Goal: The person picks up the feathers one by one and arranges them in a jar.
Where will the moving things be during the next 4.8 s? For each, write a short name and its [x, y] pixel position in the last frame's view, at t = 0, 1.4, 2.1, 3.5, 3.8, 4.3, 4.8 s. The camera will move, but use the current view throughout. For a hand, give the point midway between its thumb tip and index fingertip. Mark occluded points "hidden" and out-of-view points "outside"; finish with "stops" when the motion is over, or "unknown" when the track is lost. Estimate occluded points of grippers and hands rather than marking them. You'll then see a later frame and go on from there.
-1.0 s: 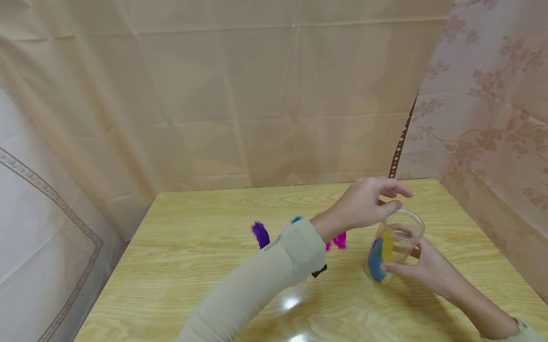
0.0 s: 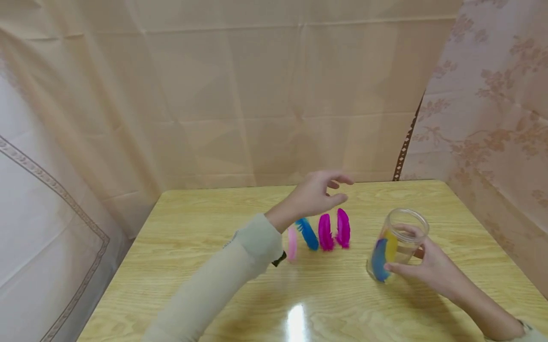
left hand: [351, 192] [268, 229] [269, 235] [270, 234] stops

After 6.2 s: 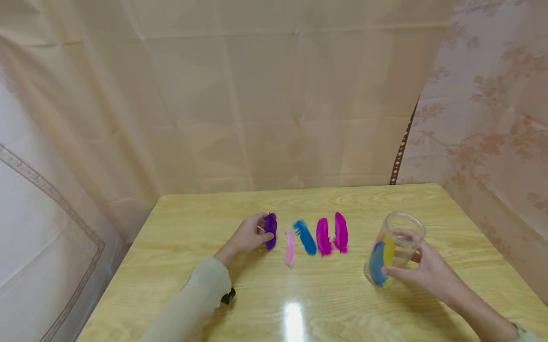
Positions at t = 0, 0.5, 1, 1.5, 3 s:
purple feather: [271, 231] [273, 230] [275, 229] [277, 228] [306, 208]
left hand: [274, 228] [276, 227] [279, 227] [281, 221] [310, 203]

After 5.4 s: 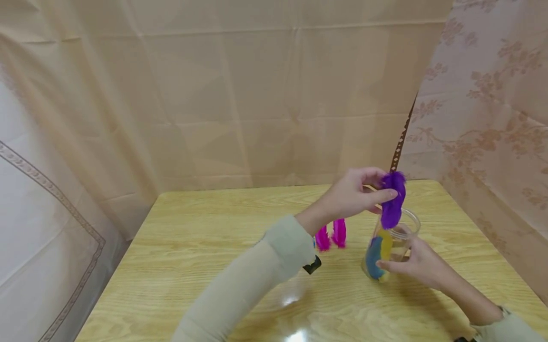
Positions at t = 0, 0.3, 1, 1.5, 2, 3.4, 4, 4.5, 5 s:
purple feather: [393, 199] [397, 201] [397, 209] [394, 215] [388, 252] stops
left hand: [396, 191] [400, 193] [401, 202] [399, 207] [395, 210] [352, 200] [309, 197] [293, 210] [290, 225]

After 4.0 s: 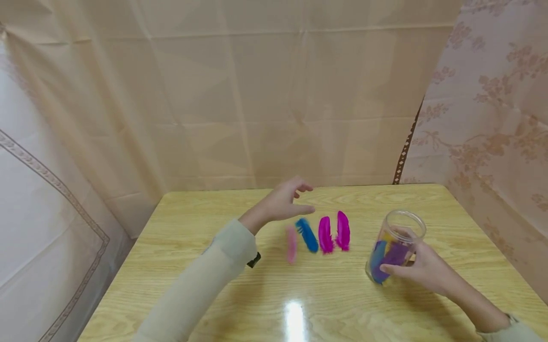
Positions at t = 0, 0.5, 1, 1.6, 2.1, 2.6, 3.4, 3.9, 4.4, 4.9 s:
left hand: [315, 199] [297, 212] [294, 227] [297, 236] [296, 237] [296, 238] [299, 239] [299, 238] [300, 236] [299, 233]

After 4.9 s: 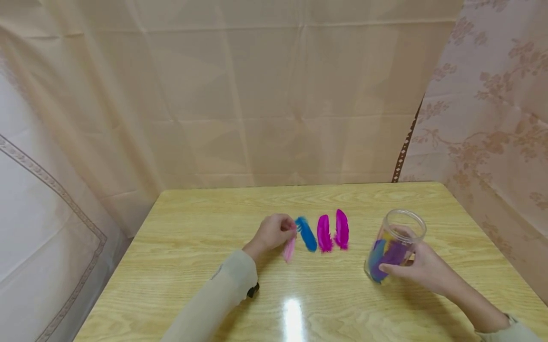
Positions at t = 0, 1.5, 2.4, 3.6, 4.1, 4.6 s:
light pink feather: [291, 242] [302, 229] [317, 230] [345, 215] [364, 215] [385, 216]
left hand: [297, 231] [308, 217] [322, 216] [355, 201] [372, 200] [394, 199]

